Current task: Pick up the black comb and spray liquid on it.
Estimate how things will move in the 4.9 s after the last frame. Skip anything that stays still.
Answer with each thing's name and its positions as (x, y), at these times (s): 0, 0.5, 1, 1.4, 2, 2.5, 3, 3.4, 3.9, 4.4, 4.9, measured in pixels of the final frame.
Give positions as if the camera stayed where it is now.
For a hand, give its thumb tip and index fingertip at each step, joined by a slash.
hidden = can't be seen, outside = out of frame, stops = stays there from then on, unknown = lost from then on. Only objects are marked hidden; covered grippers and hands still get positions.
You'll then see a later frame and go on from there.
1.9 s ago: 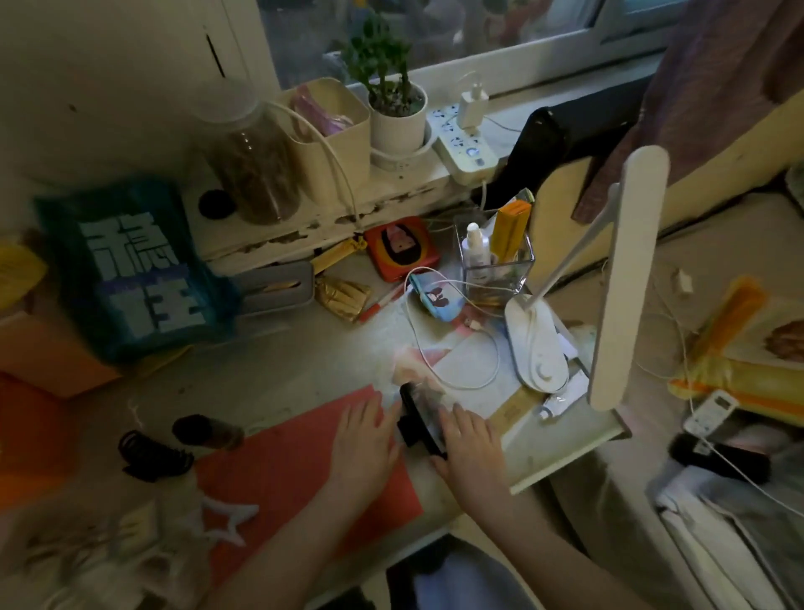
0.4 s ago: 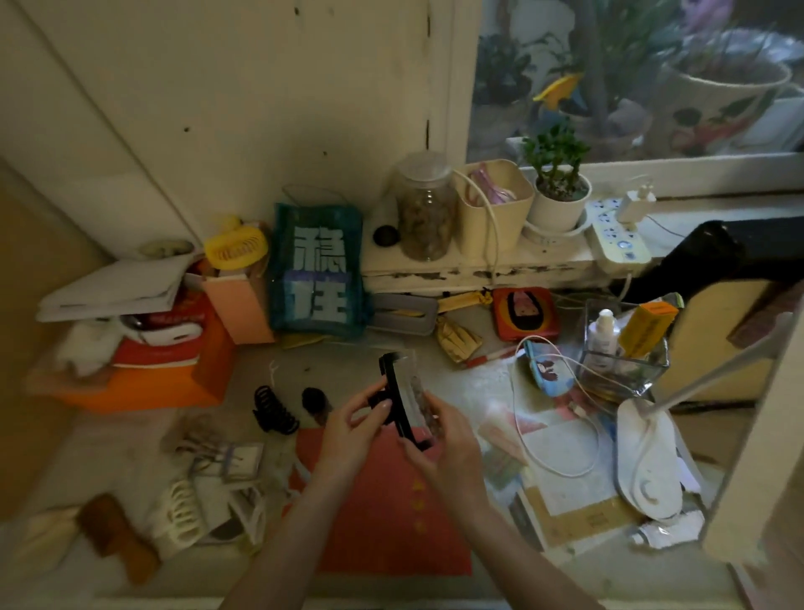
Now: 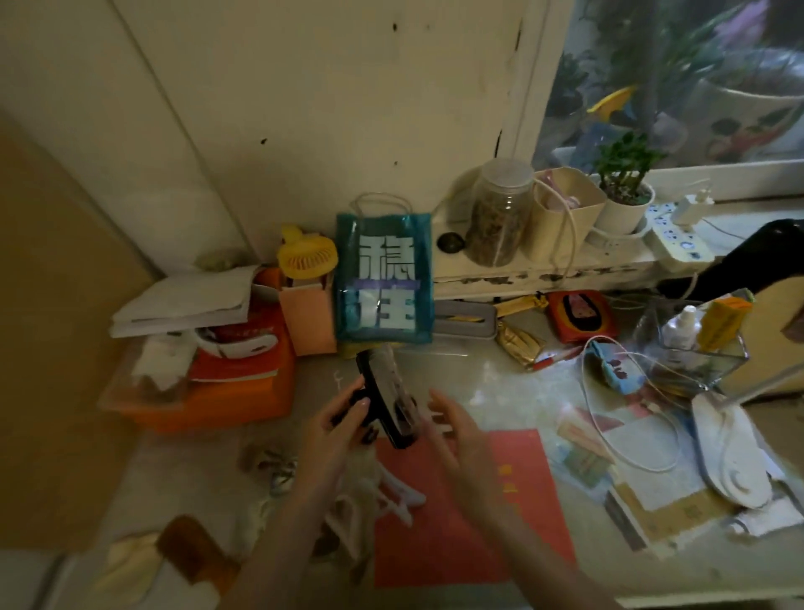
black and clear hair claw clip: (388, 397) (312, 392) (318, 384) (297, 340) (153, 73) outside hidden hidden hidden hidden outside
clear spray bottle with black nozzle: (401, 415) (401, 415) (402, 416) (371, 369) (322, 193) outside hidden hidden hidden outside outside
left hand: (367, 404)/(368, 381) (294, 394)/(301, 372) (301, 386)/(306, 365) (275, 340)/(274, 319) (130, 94)/(122, 55) outside unknown
right hand: (421, 424)/(426, 392) (374, 423)/(412, 388) (390, 421)/(400, 402) (370, 361)/(369, 346) (322, 142)/(308, 128) unknown

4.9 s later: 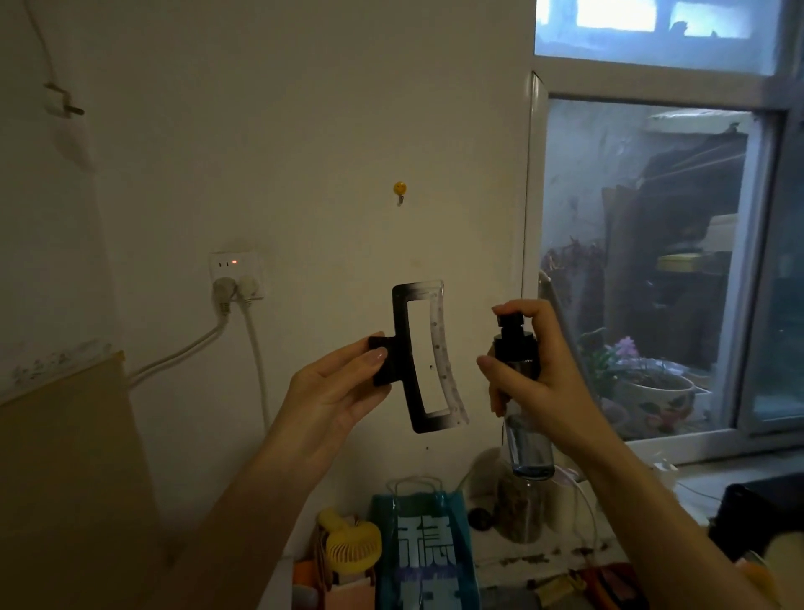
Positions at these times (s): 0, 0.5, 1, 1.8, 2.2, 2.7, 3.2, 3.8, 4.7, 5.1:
black and clear hair claw clip: (425, 357) (428, 431) (438, 525) outside outside outside outside outside outside outside
clear spray bottle with black nozzle: (523, 397) (507, 477) (501, 564) outside outside stops
left hand: (377, 358)/(387, 335) (389, 443)/(393, 417) (415, 538)/(407, 521) outside outside outside outside outside outside outside
right hand: (479, 359)/(495, 314) (488, 444)/(482, 421) (489, 544)/(487, 514) outside outside outside outside outside outside outside

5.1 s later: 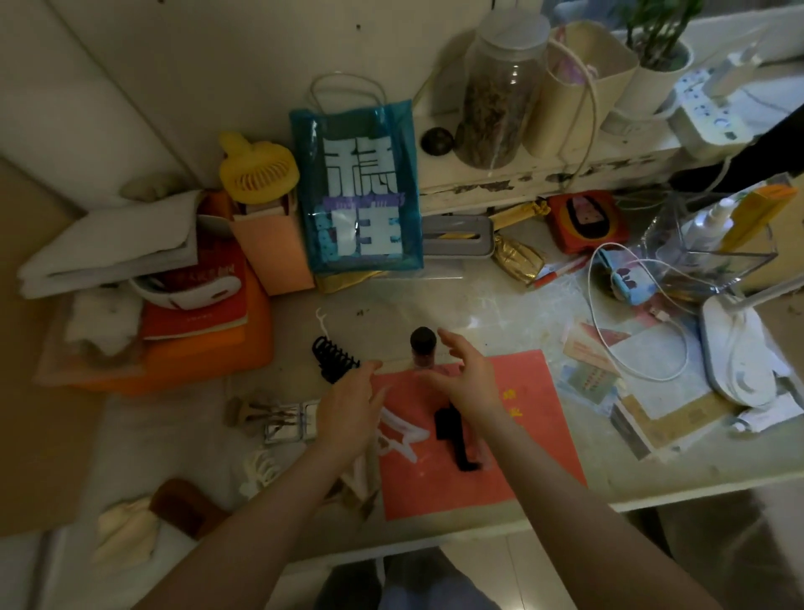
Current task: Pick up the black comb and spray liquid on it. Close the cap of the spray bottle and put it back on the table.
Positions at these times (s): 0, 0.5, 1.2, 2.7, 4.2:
clear spray bottle with black nozzle: (423, 347) (409, 347) (275, 465) (202, 380) (222, 345)
small clear bottle cap: hidden hidden hidden (56, 310) (119, 173)
left hand: (383, 378)/(380, 360) (303, 401)/(297, 375) (115, 482)/(92, 465) (60, 312)/(66, 284) (98, 163)/(159, 90)
right hand: (421, 371)/(437, 330) (394, 353)/(402, 331) (245, 491)/(244, 459) (138, 386)/(127, 350) (133, 254)/(127, 116)

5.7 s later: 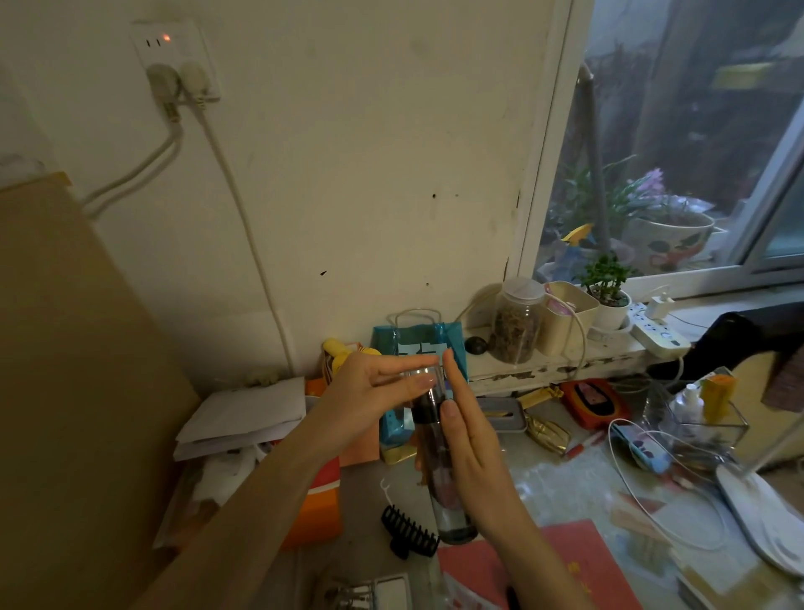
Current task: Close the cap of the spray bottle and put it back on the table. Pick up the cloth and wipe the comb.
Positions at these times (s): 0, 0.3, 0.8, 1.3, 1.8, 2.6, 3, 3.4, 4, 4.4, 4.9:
clear spray bottle with black nozzle: (442, 465) (405, 458) (273, 531) (200, 605) outside stops
small clear bottle cap: (426, 381) (389, 384) (259, 487) (191, 578) outside outside stops
left hand: (427, 376)/(441, 352) (388, 386)/(395, 352) (256, 500)/(263, 469) (190, 584)/(190, 553) outside/(178, 586) outside outside outside outside outside outside
right hand: (439, 397)/(443, 353) (398, 410)/(403, 362) (275, 514)/(267, 490) (205, 604)/(191, 581) outside/(189, 596) outside/(266, 598) outside outside outside outside outside

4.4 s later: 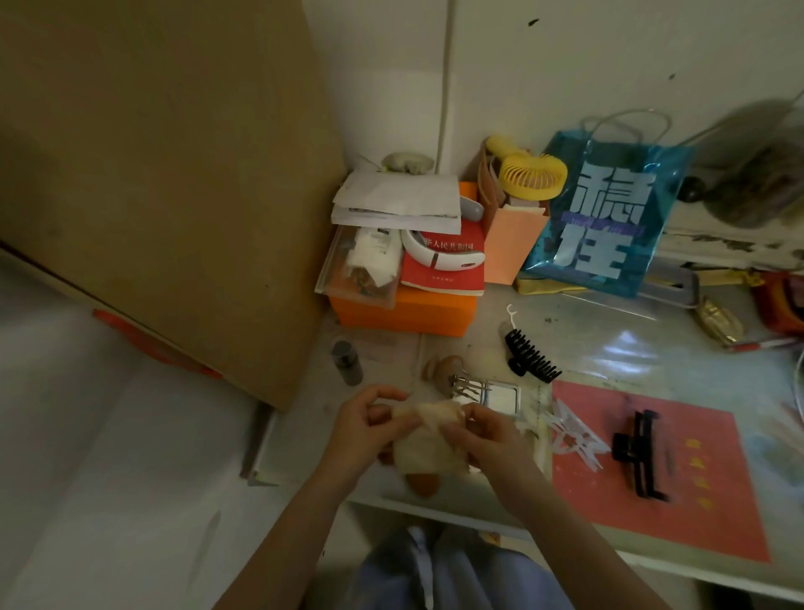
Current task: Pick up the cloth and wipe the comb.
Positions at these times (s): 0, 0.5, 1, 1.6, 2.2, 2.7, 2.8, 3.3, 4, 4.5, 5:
small beige cloth: (428, 436) (487, 456) (527, 459) (540, 454) (639, 242) outside outside outside outside outside outside
brown wooden comb: (415, 475) (415, 475) (393, 447) (392, 438) (553, 263) outside outside outside outside outside outside
left hand: (417, 419)/(406, 400) (421, 455)/(392, 452) (432, 464)/(393, 467) (399, 474)/(387, 473) (526, 356)/(507, 324) (766, 158)/(706, 103) outside/(752, 63) outside (786, 169)/outside (756, 193)/outside unknown
right hand: (443, 427)/(445, 428) (496, 448)/(497, 446) (536, 448)/(535, 445) (549, 443)/(544, 440) (661, 235)/(652, 237) outside outside outside unknown

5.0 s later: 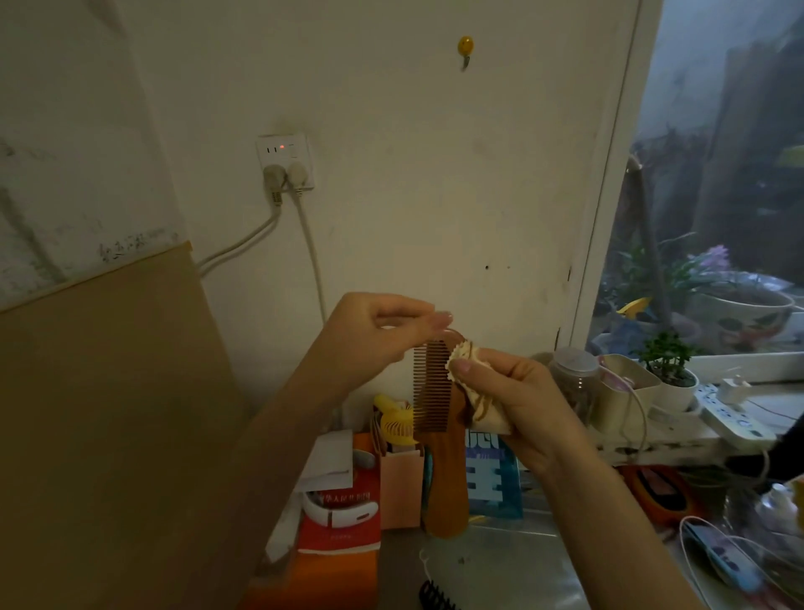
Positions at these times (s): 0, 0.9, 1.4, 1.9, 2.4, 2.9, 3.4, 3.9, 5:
small beige cloth: (479, 389) (456, 417) (491, 390) (518, 354) (508, 426) (594, 524) outside outside outside
brown wooden comb: (443, 430) (435, 374) (446, 368) (452, 387) (449, 406) (497, 468) outside outside outside
left hand: (452, 318)/(446, 309) (434, 283)/(430, 268) (413, 324)/(422, 312) (411, 361)/(414, 346) (414, 370)/(417, 355) (455, 425)/(459, 415) (627, 593)/(616, 567) outside outside
right hand: (459, 368)/(438, 363) (441, 406)/(428, 408) (473, 391)/(463, 383) (512, 361)/(515, 331) (493, 431)/(487, 393) (572, 517)/(570, 491) outside outside outside

